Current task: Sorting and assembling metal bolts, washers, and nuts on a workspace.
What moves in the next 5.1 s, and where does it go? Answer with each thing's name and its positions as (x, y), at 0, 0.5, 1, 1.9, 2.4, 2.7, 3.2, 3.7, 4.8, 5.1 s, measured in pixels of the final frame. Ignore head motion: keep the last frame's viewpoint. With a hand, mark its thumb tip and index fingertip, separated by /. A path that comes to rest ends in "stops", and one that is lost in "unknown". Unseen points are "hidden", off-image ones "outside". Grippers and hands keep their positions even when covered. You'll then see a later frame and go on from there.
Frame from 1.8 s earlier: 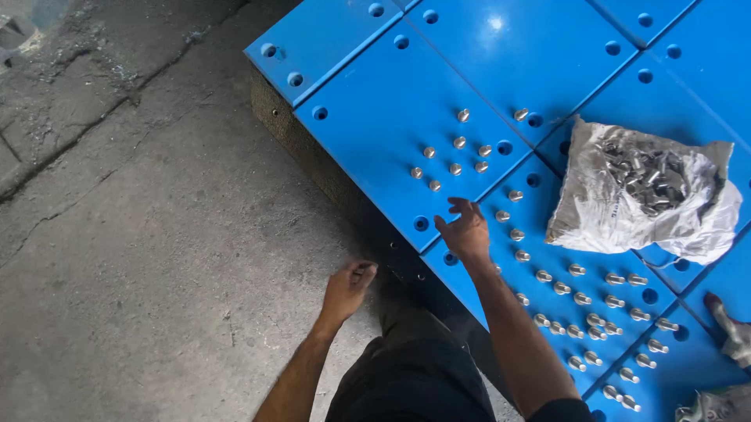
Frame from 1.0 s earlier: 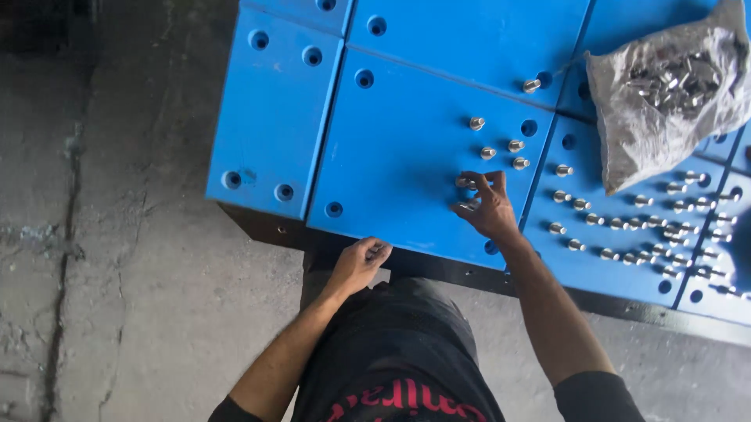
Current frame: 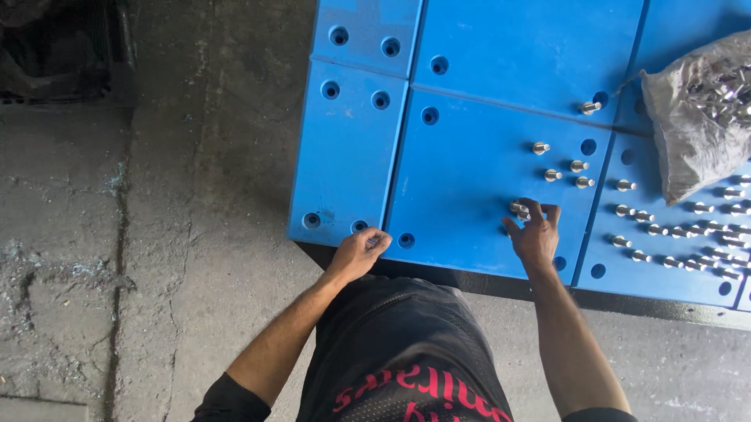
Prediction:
bunch of steel bolts with washers: (519, 212) (520, 211) (513, 217) (352, 169) (362, 165) stops
bunch of steel bolts with washers: (563, 168) (563, 168) (563, 168) (563, 168) (563, 168) (580, 168) (550, 154) (516, 147) (349, 4) (349, 4)
left hand: (389, 241)/(387, 241) (388, 239)/(385, 238) (386, 240)/(382, 240) (371, 234)/(369, 237) (415, 228)/(409, 229) (431, 225)/(425, 227) (425, 225)/(418, 228) (419, 223)/(414, 225) (453, 191)/(448, 191) (483, 172)/(479, 172)
right hand: (504, 222)/(521, 202) (500, 245)/(541, 218) (505, 213)/(513, 206) (352, 190)/(339, 171) (579, 198)/(607, 181) (538, 205)/(555, 174) (509, 178)/(524, 161) (500, 162)/(500, 154) (479, 124)/(493, 107) (581, 228)/(595, 226)

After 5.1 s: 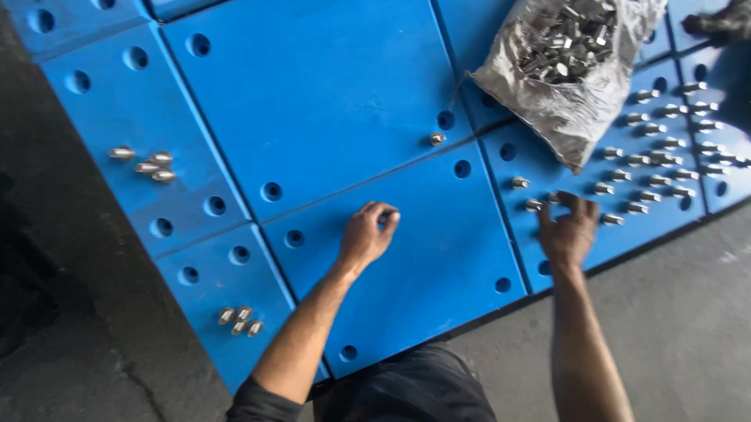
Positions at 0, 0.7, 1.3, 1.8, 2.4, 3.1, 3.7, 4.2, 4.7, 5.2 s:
steel bolt with washer: (437, 138) (437, 138) (462, 155) (478, 166) (452, 222) (446, 220) (435, 217) (145, 62) outside outside
bunch of steel bolts with washers: (534, 197) (534, 197) (534, 197) (548, 193) (544, 198) (545, 188) (538, 202) (267, 66) outside outside
left hand: (400, 214)/(398, 213) (186, 180)/(183, 177) (449, 159)/(446, 125) (451, 171)/(452, 163) (437, 227)/(435, 219) (433, 225)/(431, 217) (425, 222)/(424, 213) (179, 63)/(162, 51) outside (55, 85)/(45, 75)
right hand: (544, 205)/(558, 196) (487, 232)/(493, 224) (548, 208)/(565, 180) (515, 203)/(522, 184) (523, 209)/(532, 181) (549, 204)/(556, 172) (516, 201)/(516, 194) (300, 80)/(293, 71) outside (213, 44)/(213, 21)

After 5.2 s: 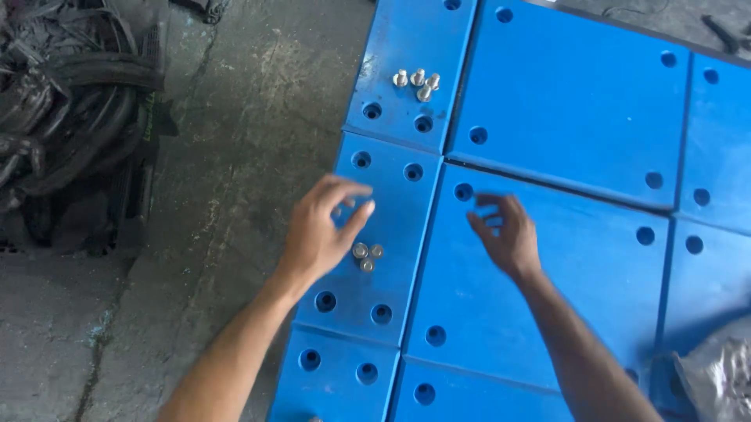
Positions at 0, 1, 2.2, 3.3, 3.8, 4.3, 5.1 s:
bunch of steel bolts with washers: hidden outside outside outside outside (635, 367) (550, 133)
bunch of steel bolts with washers: hidden outside outside outside outside outside (702, 159)
left hand: (372, 208)/(367, 193) outside outside outside outside (626, 364)/(625, 350) (547, 149)/(542, 116)
right hand: (470, 216)/(480, 200) outside outside outside outside outside (593, 164)/(612, 117)

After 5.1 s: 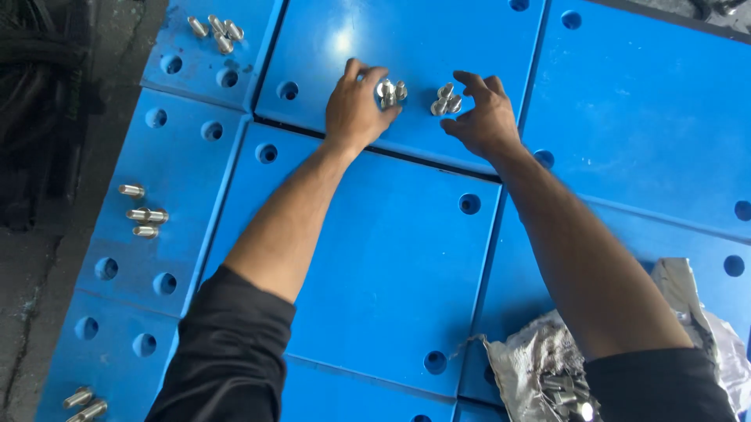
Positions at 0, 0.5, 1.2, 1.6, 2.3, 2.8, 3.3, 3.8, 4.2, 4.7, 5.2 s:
bunch of steel bolts with washers: (391, 93) (376, 79) stops
bunch of steel bolts with washers: hidden hidden outside outside outside outside outside outside outside outside (686, 238)
left hand: (397, 111)/(386, 77) outside/(366, 418) outside outside outside outside outside outside outside outside (665, 238)/(663, 228)
right hand: (444, 126)/(456, 76) outside outside outside outside outside outside outside outside outside outside

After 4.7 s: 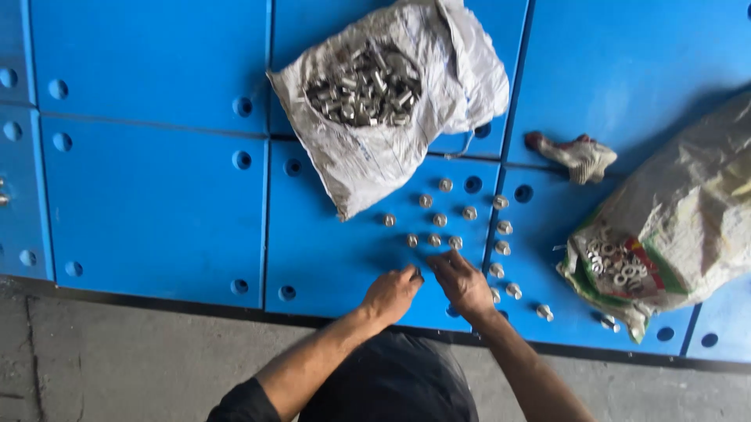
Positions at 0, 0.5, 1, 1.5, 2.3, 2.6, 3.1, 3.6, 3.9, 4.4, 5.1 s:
bunch of steel bolts with washers: (415, 278) outside outside outside stops
bunch of steel bolts with washers: (437, 264) outside outside outside stops
bunch of steel bolts with washers: hidden hidden hidden hidden (433, 198) (433, 198) (433, 198) (433, 198) (417, 215) (419, 199) (425, 200)
bunch of steel bolts with washers: hidden hidden hidden hidden (473, 216) (473, 216) (473, 216) (473, 216) (473, 216) (461, 236) (450, 222)
left hand: (410, 288)/(416, 284) outside outside (338, 92)/(331, 72) (376, 102)/(367, 78) (374, 106)/(371, 86) (367, 124)/(366, 106) (397, 226)/(392, 198) (400, 223)/(403, 203) (420, 210)/(452, 179) (419, 203)/(432, 197)
right hand: (435, 272)/(430, 260) outside outside (492, 91)/(502, 76) (466, 281)/(469, 272) (469, 269)/(472, 261) (480, 255)/(484, 246) (504, 239)/(521, 215) (466, 244)/(478, 220) (446, 257)/(472, 211) (444, 241)/(432, 223)

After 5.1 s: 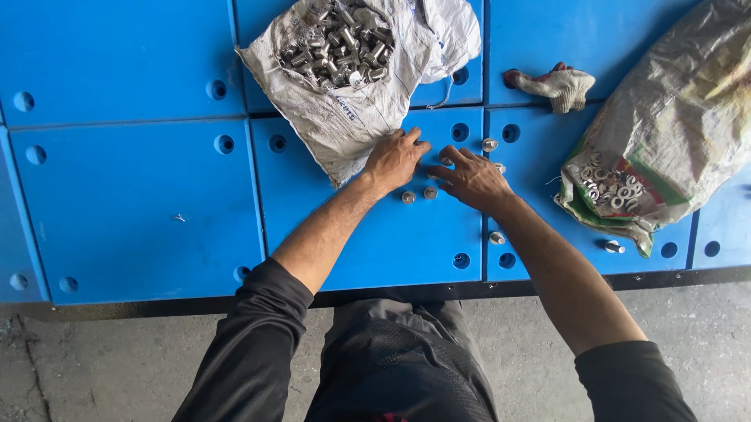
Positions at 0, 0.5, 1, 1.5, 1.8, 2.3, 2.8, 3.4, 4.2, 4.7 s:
bunch of steel bolts with washers: (417, 149) (412, 139) (416, 150) outside outside outside hidden hidden hidden hidden
bunch of steel bolts with washers: (445, 168) (441, 161) (459, 158) outside outside outside hidden hidden hidden hidden
bunch of steel bolts with washers: (419, 195) (419, 195) (419, 195) (419, 195) (419, 195) (419, 195) (419, 195) (447, 178) (466, 194) (479, 185)
bunch of steel bolts with washers: hidden hidden hidden hidden hidden (490, 125) (490, 125) (501, 142) (532, 186) (524, 197)
left hand: (411, 156)/(423, 148) (410, 153)/(415, 142) (418, 153)/(413, 142) outside outside outside (401, 166)/(385, 152) (449, 181)/(443, 167) (469, 195)/(468, 188) (477, 190)/(479, 180)
right hand: (442, 188)/(428, 171) (441, 183)/(428, 172) (454, 162)/(449, 157) outside outside outside (521, 138)/(518, 112) (498, 159)/(489, 124) (525, 188)/(520, 179) (512, 198)/(511, 189)

